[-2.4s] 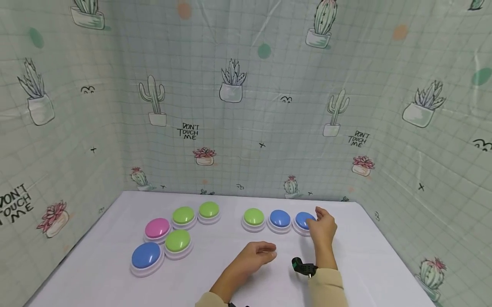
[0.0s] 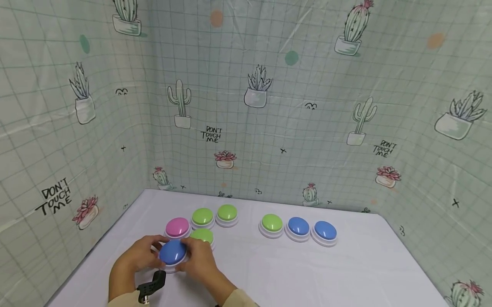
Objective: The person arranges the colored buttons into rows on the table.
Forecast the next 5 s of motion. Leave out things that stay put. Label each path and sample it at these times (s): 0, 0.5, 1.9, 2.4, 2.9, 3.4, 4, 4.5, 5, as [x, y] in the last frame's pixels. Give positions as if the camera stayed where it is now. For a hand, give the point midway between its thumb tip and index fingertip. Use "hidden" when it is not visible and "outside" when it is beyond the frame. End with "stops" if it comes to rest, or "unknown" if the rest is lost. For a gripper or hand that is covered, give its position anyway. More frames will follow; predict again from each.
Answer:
blue round button with white base: [173, 253] [179, 253] [197, 247] [209, 245] [219, 242] [234, 238] [251, 236] [269, 239] [288, 242]
left hand: [171, 251] [180, 249] [197, 245] [209, 242] [220, 239] [233, 235] [248, 234] [265, 236] [284, 238]
right hand: [180, 252] [187, 250] [204, 246] [216, 243] [227, 239] [243, 236] [258, 236] [276, 240] [296, 243]

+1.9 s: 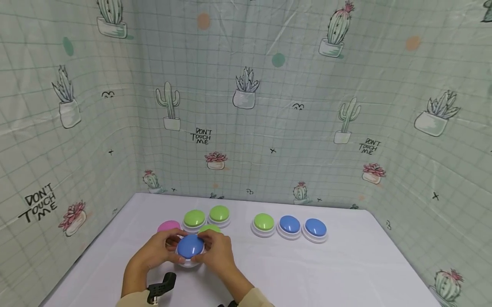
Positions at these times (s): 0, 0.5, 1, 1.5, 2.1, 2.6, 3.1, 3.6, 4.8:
blue round button with white base: [190, 248] [202, 245] [212, 241] [227, 237] [243, 234] [260, 237] [278, 238] [297, 240] [338, 244]
left hand: [190, 246] [202, 243] [213, 239] [226, 234] [240, 232] [257, 234] [275, 235] [293, 239] [328, 246]
right hand: [197, 246] [208, 242] [220, 238] [236, 235] [251, 234] [267, 237] [287, 239] [305, 241] [345, 245]

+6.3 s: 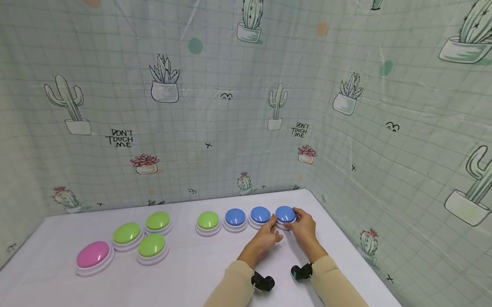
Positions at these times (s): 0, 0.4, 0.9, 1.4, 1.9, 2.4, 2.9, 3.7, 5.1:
left hand: [281, 225] [280, 225] [281, 226] [281, 226] [281, 227] [278, 232] [257, 246] [186, 238] [145, 247]
right hand: [291, 214] [290, 213] [289, 213] [289, 213] [290, 216] [290, 213] [295, 225] [229, 223] [158, 243]

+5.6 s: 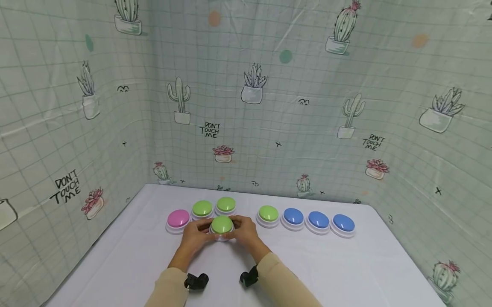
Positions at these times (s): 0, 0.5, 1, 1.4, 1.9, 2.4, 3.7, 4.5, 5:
green round button with white base: [222, 226] [225, 231] [237, 233] [254, 234] [268, 237] stops
left hand: [219, 227] [222, 232] [234, 233] [251, 235] [265, 237] [268, 237] [266, 237] [262, 234] [238, 226]
right hand: [227, 225] [231, 230] [244, 233] [260, 234] [274, 236] [278, 238] [277, 238] [277, 238] [266, 222]

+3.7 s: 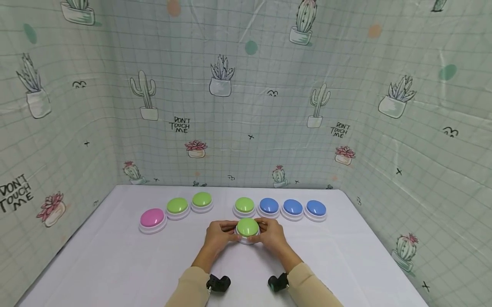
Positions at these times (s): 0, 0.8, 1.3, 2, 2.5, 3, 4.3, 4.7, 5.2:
green round button with white base: [202, 200] [202, 200] [202, 200] [202, 200] [201, 202] [201, 203] [200, 213] [202, 216] [205, 220]
left hand: [242, 229] [238, 226] [214, 220] [194, 216] [195, 215] [195, 214] [196, 217] [199, 219] [202, 221]
right hand: [253, 228] [253, 228] [242, 214] [210, 204] [208, 202] [206, 204] [209, 214] [210, 217] [212, 219]

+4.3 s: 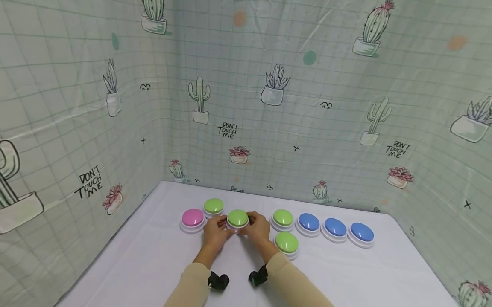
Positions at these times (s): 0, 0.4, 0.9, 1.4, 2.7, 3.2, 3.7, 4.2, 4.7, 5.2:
green round button with white base: [238, 219] [239, 223] [243, 227] [257, 225] [303, 231] [315, 236] [317, 241] stops
left hand: [233, 223] [236, 226] [239, 229] [253, 226] [298, 232] [311, 235] [312, 240] [312, 243] stops
right hand: [245, 221] [247, 225] [249, 228] [263, 226] [308, 232] [319, 237] [321, 243] stops

